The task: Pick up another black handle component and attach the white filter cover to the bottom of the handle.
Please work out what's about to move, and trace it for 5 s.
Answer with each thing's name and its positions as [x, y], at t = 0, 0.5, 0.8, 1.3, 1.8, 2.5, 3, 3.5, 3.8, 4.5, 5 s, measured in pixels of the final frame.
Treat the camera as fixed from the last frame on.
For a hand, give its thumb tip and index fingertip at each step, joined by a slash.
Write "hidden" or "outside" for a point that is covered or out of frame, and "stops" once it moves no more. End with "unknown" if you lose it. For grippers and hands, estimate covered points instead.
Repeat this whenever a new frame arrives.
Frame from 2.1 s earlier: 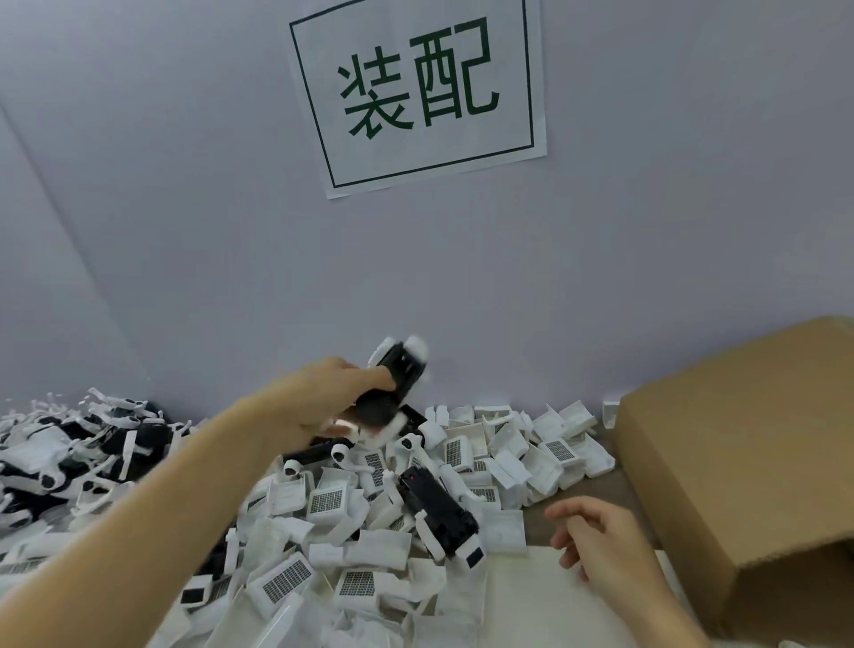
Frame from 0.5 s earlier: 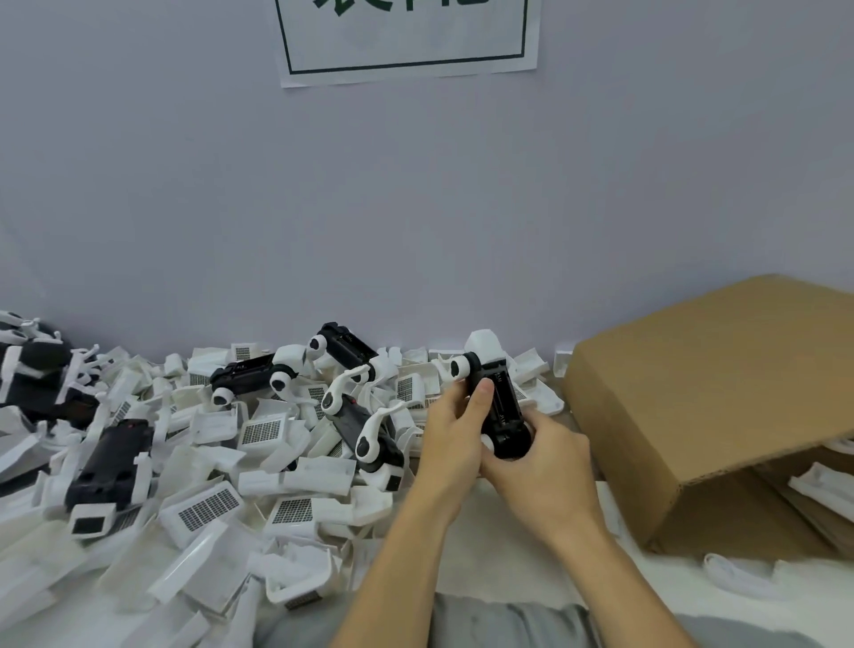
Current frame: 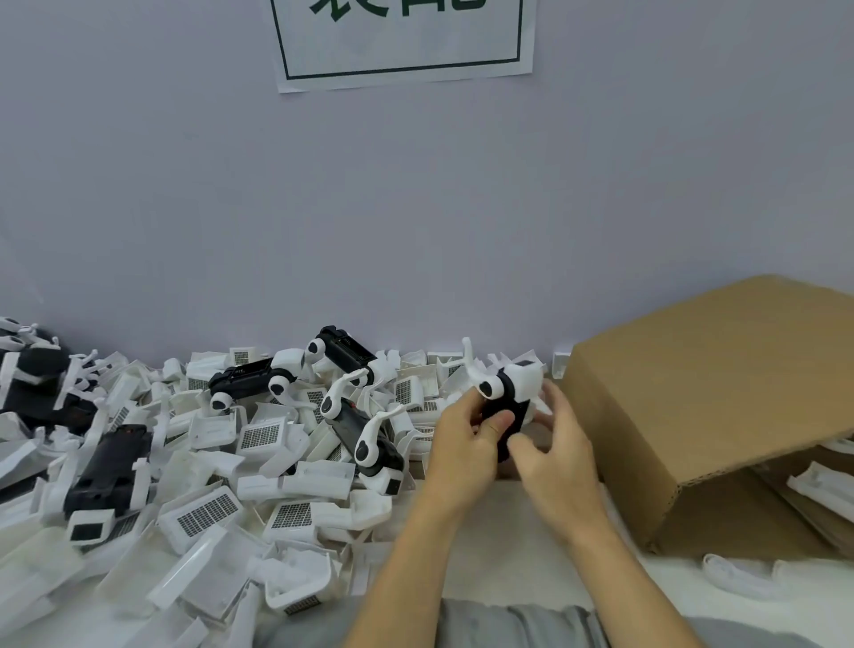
black handle body with white legs: [507, 408] [542, 414] [518, 401] [462, 393] [479, 391] stops
left hand: [497, 414]/[519, 385] [509, 438]/[537, 438] [500, 408]/[521, 396] [479, 361]/[484, 375] [458, 377]/[491, 375] [463, 378]/[493, 374] stops
right hand: [509, 435]/[523, 377] [514, 401]/[544, 388] [507, 392]/[535, 367] [541, 398]/[506, 395] [485, 425]/[475, 394] [491, 440]/[469, 421] [485, 427]/[470, 419] [487, 440]/[467, 421] [489, 437]/[470, 427] [486, 442]/[468, 426] [487, 435]/[466, 411]

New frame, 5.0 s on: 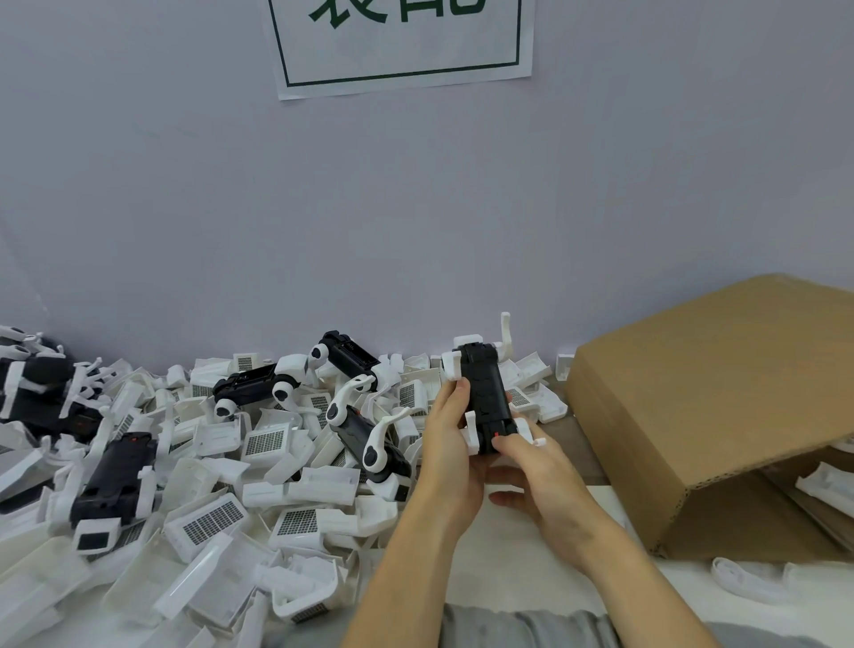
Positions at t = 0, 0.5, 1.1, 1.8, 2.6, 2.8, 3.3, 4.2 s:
black handle body with white legs: [486, 394] [488, 389] [470, 380] [464, 375] [518, 395] [515, 396] [505, 400] [512, 405]
white filter cover with grille: hidden hidden hidden [520, 431] [527, 402] [523, 399] [509, 403] [512, 409]
left hand: [469, 381]/[495, 379] [502, 391]/[504, 382] [476, 363]/[480, 359] [465, 355]/[472, 349] [503, 388]/[530, 369] [507, 381]/[538, 371] [494, 368]/[523, 381] [497, 368]/[538, 390]
right hand: [491, 439]/[470, 415] [528, 409]/[533, 386] [530, 395]/[513, 386] [500, 435]/[512, 409] [512, 389]/[515, 387] [506, 383]/[510, 388] [516, 378]/[497, 399] [517, 372]/[491, 397]

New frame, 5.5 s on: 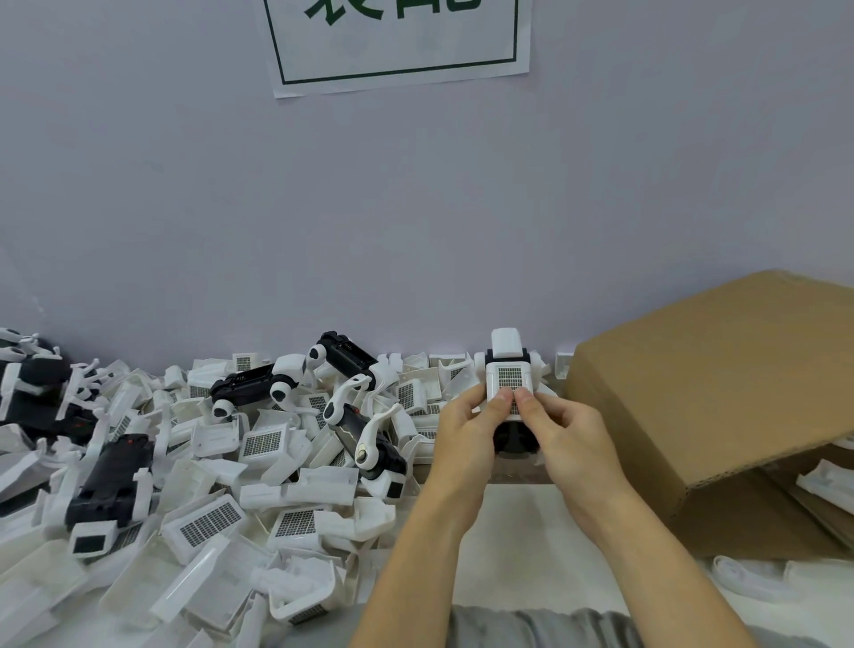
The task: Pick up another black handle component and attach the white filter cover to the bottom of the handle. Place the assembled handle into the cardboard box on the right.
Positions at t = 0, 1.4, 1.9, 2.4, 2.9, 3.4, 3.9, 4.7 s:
black handle body with white legs: [511, 393] [535, 388] [520, 378] [539, 377] [499, 412] [731, 239] hidden hidden
white filter cover with grille: [510, 383] [540, 367] [519, 366] [545, 356] hidden hidden hidden hidden
black handle body with white legs: [348, 357] [348, 357] [348, 357] [348, 357] [348, 357] [348, 357] [348, 357] [351, 335]
left hand: [502, 394]/[524, 392] [480, 360]/[486, 337] [462, 357]/[463, 345] [466, 352]/[482, 357] [475, 375]/[473, 344] [491, 401]/[517, 399] [531, 406]/[540, 415] [329, 331]/[347, 305]
right hand: [517, 389]/[497, 391] [580, 376]/[543, 382] [540, 429]/[550, 356] [592, 348]/[561, 359] [515, 420]/[492, 434] [687, 266]/[678, 255] [585, 377]/[569, 355] [533, 463]/[509, 427]

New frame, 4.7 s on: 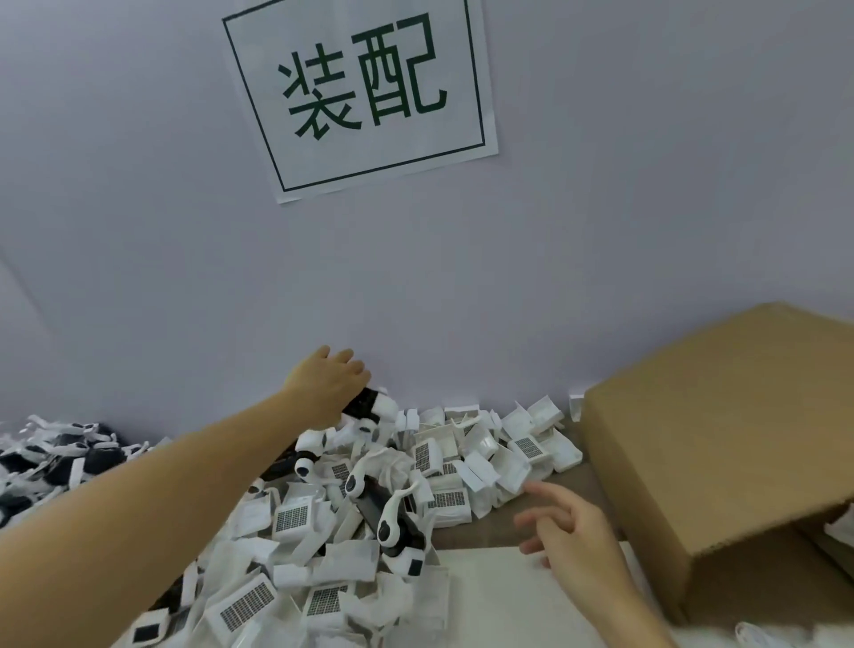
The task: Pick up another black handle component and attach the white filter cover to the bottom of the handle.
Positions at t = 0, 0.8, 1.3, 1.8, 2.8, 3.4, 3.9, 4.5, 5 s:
black handle body with white legs: [364, 404] [485, 481] [478, 477] [495, 476] [503, 477] [545, 494] [470, 474] stops
left hand: [344, 402]/[359, 373] [508, 473]/[496, 469] [464, 476]/[489, 474] [490, 480]/[503, 458] [494, 494]/[510, 465] [541, 523]/[551, 478] [452, 457]/[484, 463] [460, 463]/[485, 453] [456, 469]/[478, 456]
right hand: [544, 525]/[518, 491] [557, 528]/[522, 497] [517, 523]/[489, 506] [470, 528]/[490, 490] [525, 503]/[512, 451] [523, 466]/[548, 458] [543, 472]/[514, 471] [504, 505]/[482, 456] [484, 503]/[476, 454]

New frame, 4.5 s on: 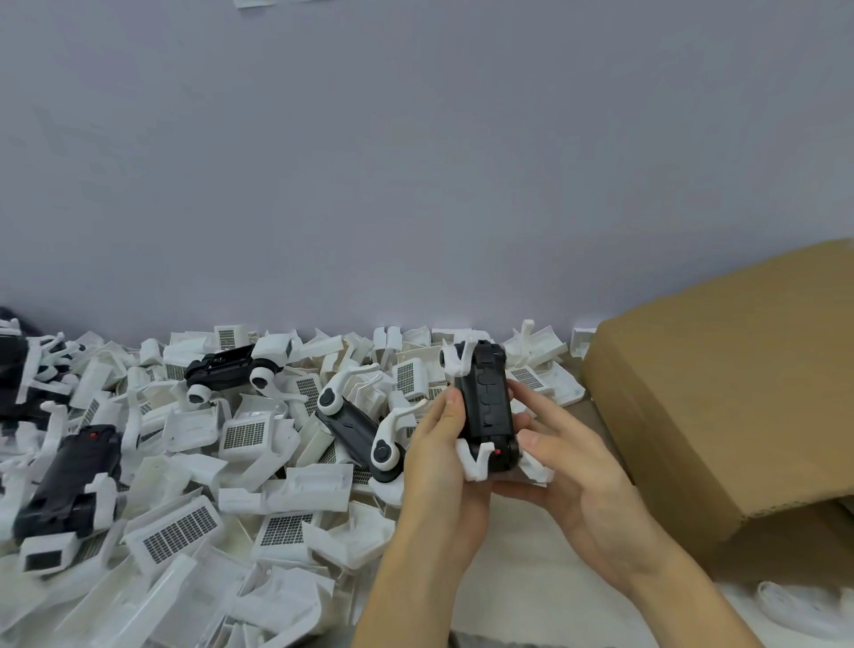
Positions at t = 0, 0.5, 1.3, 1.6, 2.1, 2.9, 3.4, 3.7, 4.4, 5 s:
right hand: [518, 442]/[493, 382] [486, 436]/[484, 379] [492, 466]/[478, 384] [491, 458]/[485, 377] [491, 458]/[482, 377] [489, 450]/[482, 377] [493, 472]/[480, 379] [494, 466]/[483, 379] [493, 473]/[482, 378] [497, 463]/[485, 378]

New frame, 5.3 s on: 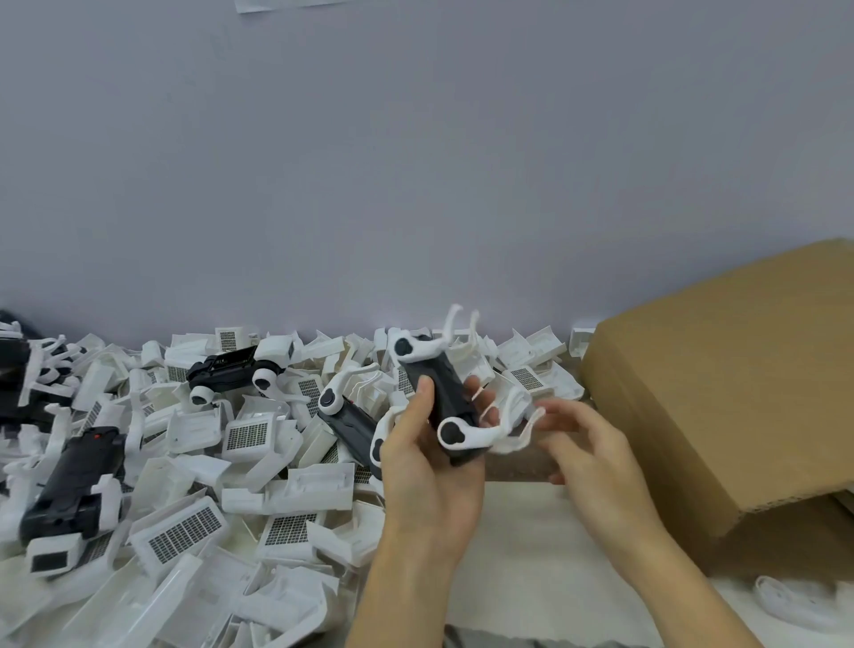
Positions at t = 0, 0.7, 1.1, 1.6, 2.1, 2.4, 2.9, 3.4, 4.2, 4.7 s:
black handle body with white legs: [444, 398] [442, 387] [446, 391] [470, 394] [473, 400] [480, 399] [490, 389] [499, 394] [499, 400] [503, 412]
white filter cover with grille: hidden hidden hidden [571, 419] [560, 409] [552, 385] [518, 398] [513, 394] [501, 405] [505, 421]
left hand: [440, 381]/[469, 373] [442, 376]/[446, 380] [449, 381]/[453, 379] [473, 394]/[470, 378] [474, 402]/[479, 389] [480, 404]/[485, 382] [499, 395]/[491, 362] [484, 389]/[509, 362] [488, 376]/[508, 369] [483, 379]/[519, 398]
right hand: [544, 437]/[526, 406] [527, 405]/[511, 387] [493, 381]/[485, 390] [560, 406]/[544, 399] [536, 404]/[529, 388] [569, 357]/[557, 345] [504, 390]/[496, 397] [497, 387]/[501, 398] [508, 375]/[482, 398] [508, 378]/[478, 396]

